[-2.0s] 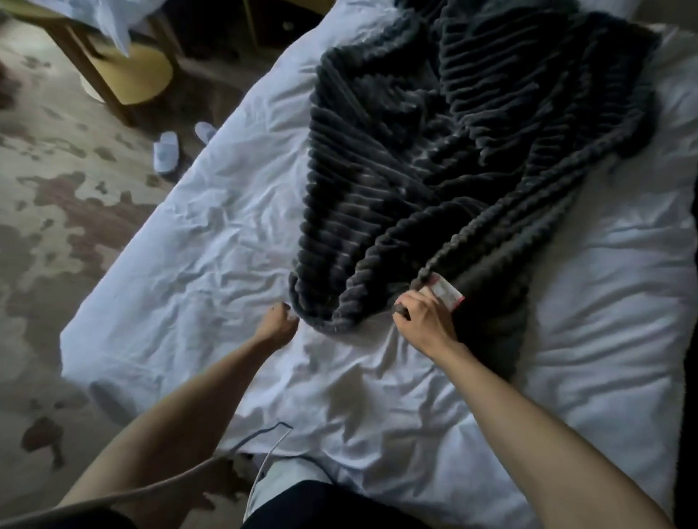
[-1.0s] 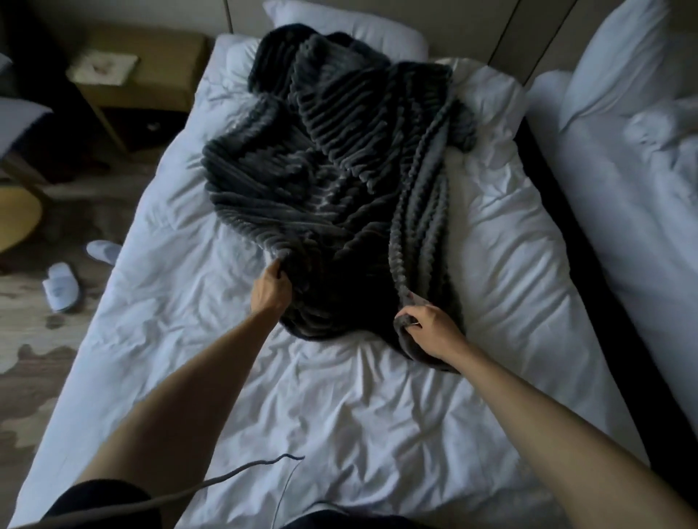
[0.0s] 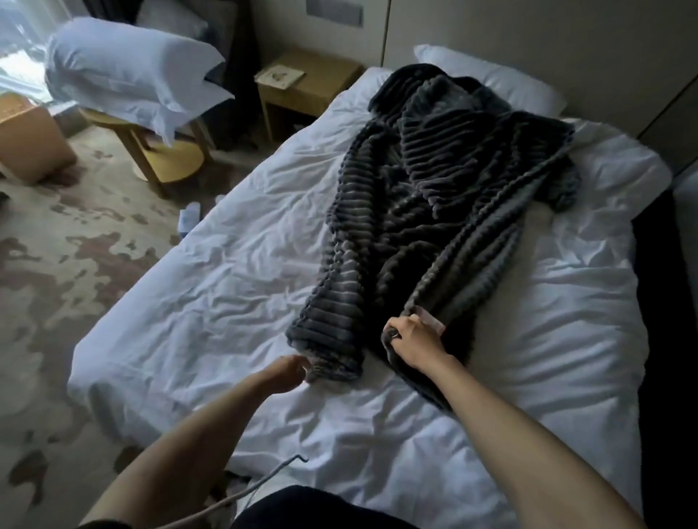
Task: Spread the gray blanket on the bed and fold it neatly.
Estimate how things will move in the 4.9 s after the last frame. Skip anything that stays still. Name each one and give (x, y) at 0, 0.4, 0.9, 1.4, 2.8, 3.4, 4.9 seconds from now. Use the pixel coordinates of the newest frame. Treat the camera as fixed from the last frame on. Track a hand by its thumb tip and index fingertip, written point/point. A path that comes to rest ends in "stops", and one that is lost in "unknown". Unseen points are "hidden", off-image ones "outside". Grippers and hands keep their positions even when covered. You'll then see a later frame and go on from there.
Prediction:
gray ribbed blanket: (431, 213) (403, 210) (400, 196) (441, 188) (435, 181) (458, 126) (440, 173)
left hand: (299, 370)/(311, 369) (299, 334)/(295, 333) (335, 295)/(330, 290) (396, 245)/(411, 240) (443, 142)/(430, 122) (500, 174)/(492, 162) (423, 223)/(430, 210)
right hand: (396, 337)/(385, 336) (385, 343)/(371, 341) (363, 313)/(359, 308) (419, 241)/(424, 236) (465, 134)/(466, 129) outside (412, 264)/(446, 223)

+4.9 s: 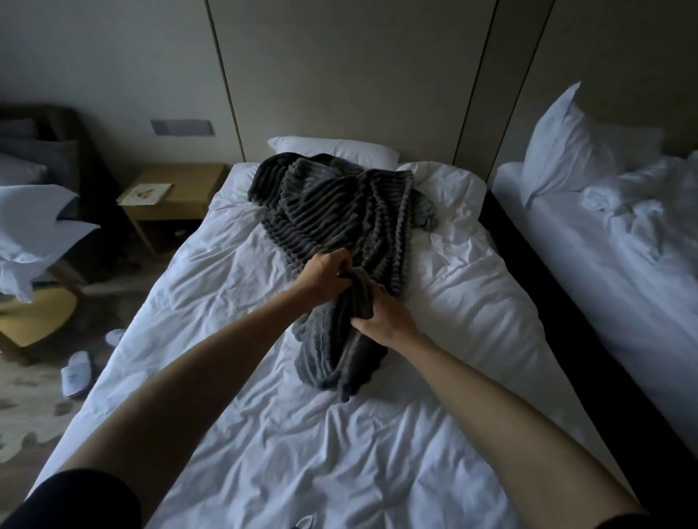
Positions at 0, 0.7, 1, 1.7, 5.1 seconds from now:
gray ribbed blanket: (340, 240) (336, 230) (368, 223) (340, 240) (355, 316)
left hand: (344, 282)/(345, 271) (360, 275)/(348, 256) (326, 267)/(327, 261) (219, 273)/(219, 268) (246, 464)/(256, 451)
right hand: (349, 319)/(361, 275) (399, 214)/(388, 207) (482, 180)/(471, 174) (455, 265)/(447, 252) (466, 452)/(464, 439)

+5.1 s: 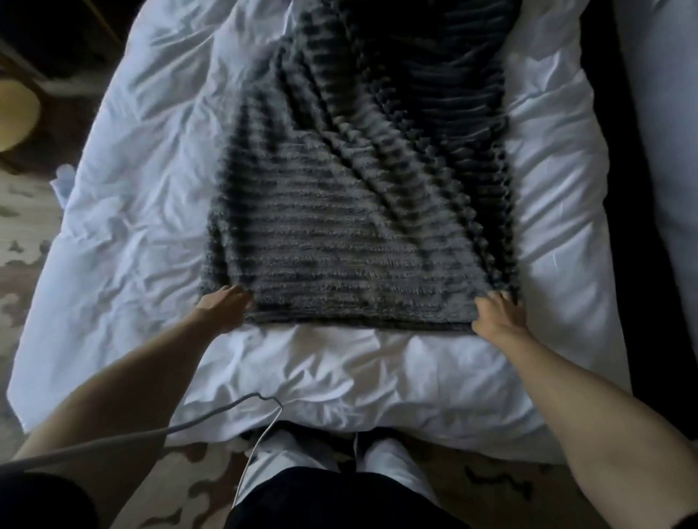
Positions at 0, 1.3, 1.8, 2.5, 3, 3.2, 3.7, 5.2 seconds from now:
gray ribbed blanket: (376, 153) (365, 213) (382, 377) (393, 318) (397, 224) (411, 246) (438, 254) (475, 268)
left hand: (241, 306)/(253, 294) (206, 387)/(246, 364) outside (293, 488)/(311, 468) (417, 372)/(429, 367) (447, 357)/(458, 353) (487, 338)/(487, 338) (537, 377)/(549, 381)
right hand: (478, 321)/(478, 307) (480, 401)/(441, 368) outside outside (474, 469)/(469, 453) (481, 450)/(481, 433) (510, 409)/(503, 413) (507, 478)/(515, 473)

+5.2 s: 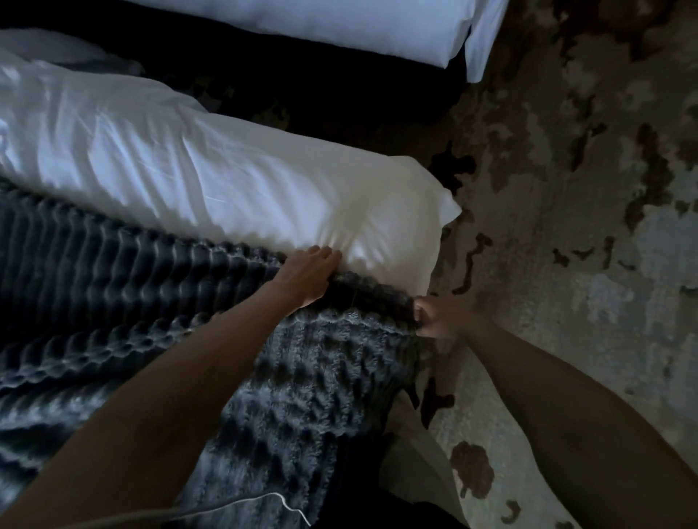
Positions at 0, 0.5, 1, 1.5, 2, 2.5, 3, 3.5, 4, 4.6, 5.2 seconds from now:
gray ribbed blanket: (164, 327) (148, 344) (165, 329) (172, 328) (204, 319) (269, 310) (260, 310) (257, 312) (272, 330) (137, 371) (96, 330)
left hand: (323, 274)/(334, 260) (296, 327)/(293, 314) (311, 258)/(309, 255) (330, 288)/(328, 279) (386, 302)/(383, 294) (430, 324)/(410, 311) (417, 303)/(418, 297) (415, 300)/(416, 295) (416, 307)/(421, 301) (271, 325)/(275, 305) (208, 282)/(207, 267)
right hand: (422, 332)/(420, 320) (366, 339)/(371, 323) (402, 294)/(410, 296) (403, 316)/(401, 309) (428, 328)/(425, 315) (446, 339)/(442, 344) (416, 309)/(416, 301) (426, 324)/(421, 324) (426, 332)/(419, 324) (376, 312)/(370, 289) (271, 263)/(283, 263)

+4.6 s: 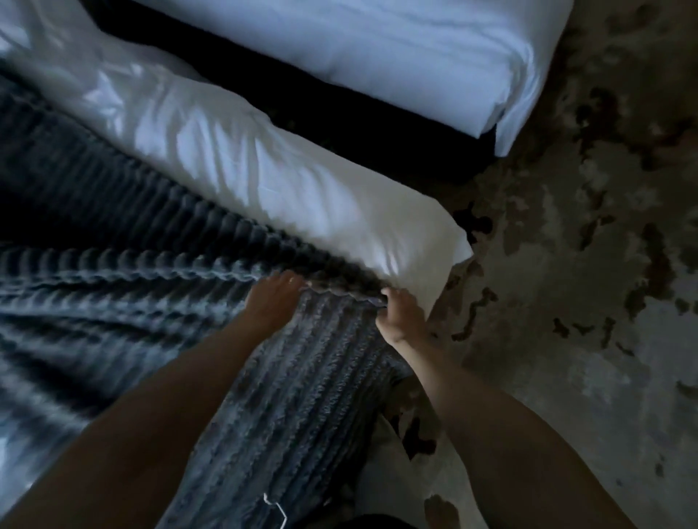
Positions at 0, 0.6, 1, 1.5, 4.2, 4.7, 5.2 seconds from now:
gray ribbed blanket: (174, 300) (147, 264) (129, 246) (122, 236) (58, 289) (62, 270) (39, 259)
left hand: (293, 295)/(300, 281) (246, 252)/(247, 241) (215, 248)/(219, 233) (233, 211)/(236, 209) unknown
right hand: (384, 308)/(383, 289) (304, 248)/(313, 251) (275, 248)/(284, 243) (278, 234)/(287, 238) (207, 244)/(210, 224) (177, 191)/(190, 192) (169, 191)/(178, 188)

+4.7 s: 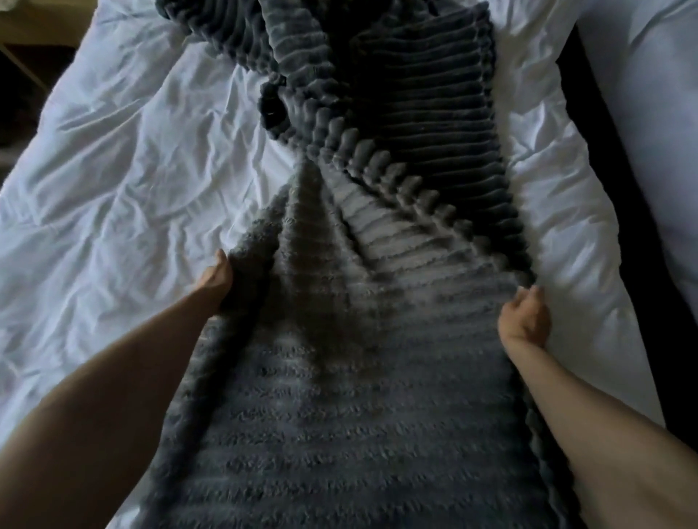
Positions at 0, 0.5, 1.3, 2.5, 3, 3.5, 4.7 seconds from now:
gray ribbed blanket: (365, 229) (374, 220) (371, 201) (363, 277) (367, 347) outside outside
right hand: (520, 292)/(523, 299) (506, 274)/(512, 276) (521, 229)/(529, 229) (528, 448)/(549, 441) outside outside outside

